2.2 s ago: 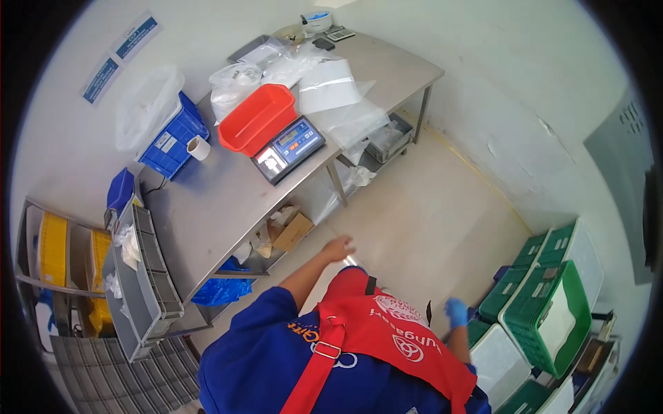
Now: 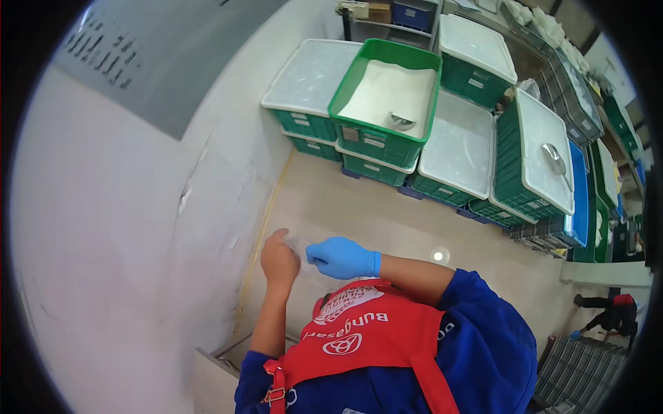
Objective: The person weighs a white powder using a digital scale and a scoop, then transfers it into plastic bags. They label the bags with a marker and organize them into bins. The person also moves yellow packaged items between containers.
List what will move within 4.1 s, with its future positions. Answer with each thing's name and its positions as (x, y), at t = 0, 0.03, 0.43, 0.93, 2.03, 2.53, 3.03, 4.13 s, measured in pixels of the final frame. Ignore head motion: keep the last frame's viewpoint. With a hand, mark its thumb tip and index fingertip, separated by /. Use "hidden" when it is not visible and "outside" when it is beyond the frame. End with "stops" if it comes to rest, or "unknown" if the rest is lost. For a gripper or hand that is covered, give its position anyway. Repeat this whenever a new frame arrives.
metal scoop: (402, 122) (402, 122) (402, 122) (412, 130) (410, 105) (396, 77) (419, 71) (408, 93)
clear plastic bag: (302, 257) (303, 251) (326, 171) (306, 141) (322, 63) (372, 72) (352, 58) (292, 173)
left hand: (292, 255)/(295, 247) (288, 244)/(291, 237) (308, 182)/(314, 168) (291, 158)/(286, 142) (312, 62)/(304, 49) (382, 75)/(386, 63) (345, 64)/(335, 52) (298, 207)/(262, 195)
right hand: (321, 262)/(316, 259) (327, 253)/(321, 250) (333, 184)/(332, 179) (405, 150)/(407, 151) (425, 120)/(431, 123) (415, 75)/(420, 75) (447, 75)/(448, 75) (423, 117)/(428, 120)

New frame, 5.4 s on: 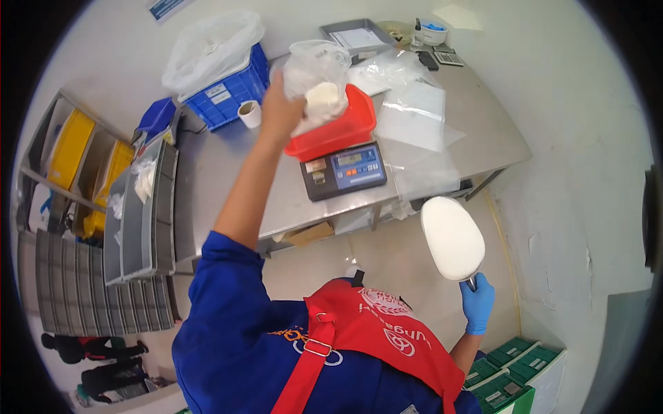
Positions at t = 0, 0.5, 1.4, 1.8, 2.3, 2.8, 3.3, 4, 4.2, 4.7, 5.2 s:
metal scoop: (453, 240) (422, 172) (403, 149) (458, 171) (497, 163) (496, 139) (472, 111) (435, 92) (451, 85) (383, 91) (356, 110)
clear plastic bag: (316, 98) (323, 119) (325, 120) (325, 120) (325, 120) (325, 120) (325, 120) (325, 120) (325, 120) (325, 120) (336, 127)
clear plastic bag: hidden hidden hidden hidden (394, 73) (412, 62) (423, 83) (406, 118) (408, 110) (394, 94) (394, 94)
left hand: (302, 103)/(282, 74) (304, 133)/(295, 104) (319, 95)/(321, 66) (359, 90)/(367, 84) (378, 94)/(379, 92) (405, 67)/(406, 63) (411, 80)/(413, 74) (418, 121)/(404, 102) (420, 133)/(411, 105) (294, 134)/(286, 120) (323, 144)/(314, 124)
right hand: (464, 280)/(475, 288) (451, 210)/(466, 213) (435, 180)/(452, 183) (480, 204)/(493, 208) (516, 192)/(525, 194) (517, 165)/(525, 167) (502, 133)/(508, 134) (463, 78)/(464, 74) (485, 76)/(490, 69) (439, 81)/(438, 71) (397, 104)/(401, 98)

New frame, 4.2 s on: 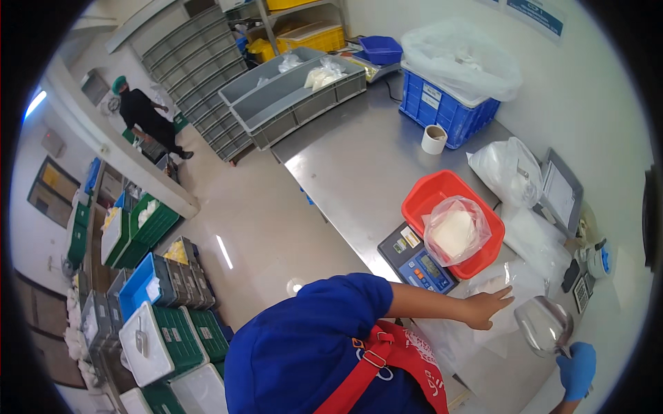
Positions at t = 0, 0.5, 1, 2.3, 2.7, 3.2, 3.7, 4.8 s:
metal scoop: (545, 327) (499, 277) (478, 252) (482, 274) (483, 272) (495, 300) (496, 302) (492, 307)
clear plastic bag: (498, 302) (483, 308) stops
left hand: (484, 321)/(509, 298) (427, 204)/(436, 188) (436, 232)/(452, 211) (450, 241)/(474, 223) (448, 228)/(470, 216) (443, 208)/(475, 183) (448, 209)/(476, 184) (469, 190)/(482, 155)
right hand: (564, 357)/(572, 359) (528, 331)/(540, 324) (499, 290)/(507, 290) (488, 322)/(497, 326) (487, 321)/(495, 325) (491, 353)/(498, 357) (491, 357)/(498, 359) (477, 359)/(478, 365)

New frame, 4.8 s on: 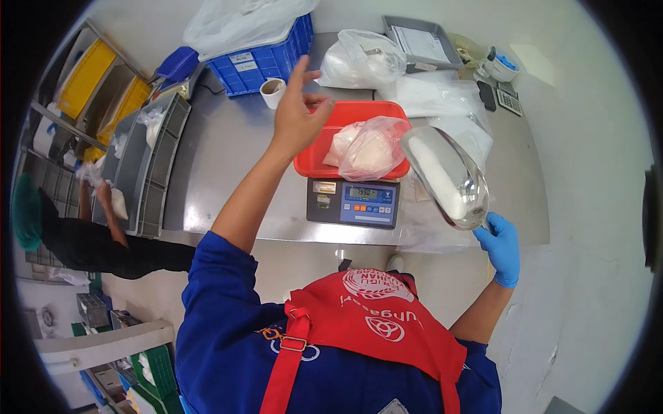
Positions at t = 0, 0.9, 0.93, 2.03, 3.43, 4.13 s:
metal scoop: (446, 178) (558, 260) (559, 262) (544, 238) (407, 122) (492, 356)
clear plastic bag: (368, 149) (520, 126) (526, 134) (530, 209) stops
clear plastic bag: (437, 187) (437, 187) (437, 187) (446, 160) (360, 135) (342, 126)
left hand: (335, 105)/(321, 67) (553, 97)/(550, 84) (563, 107)/(559, 94) (457, 129)/(468, 121) (354, 150)/(346, 114) (412, 303)/(418, 293)
right hand: (477, 228)/(481, 231) (548, 301)/(547, 311) (549, 303)/(547, 313) (544, 278)/(546, 286) (445, 119)/(446, 113) (467, 374)/(464, 376)

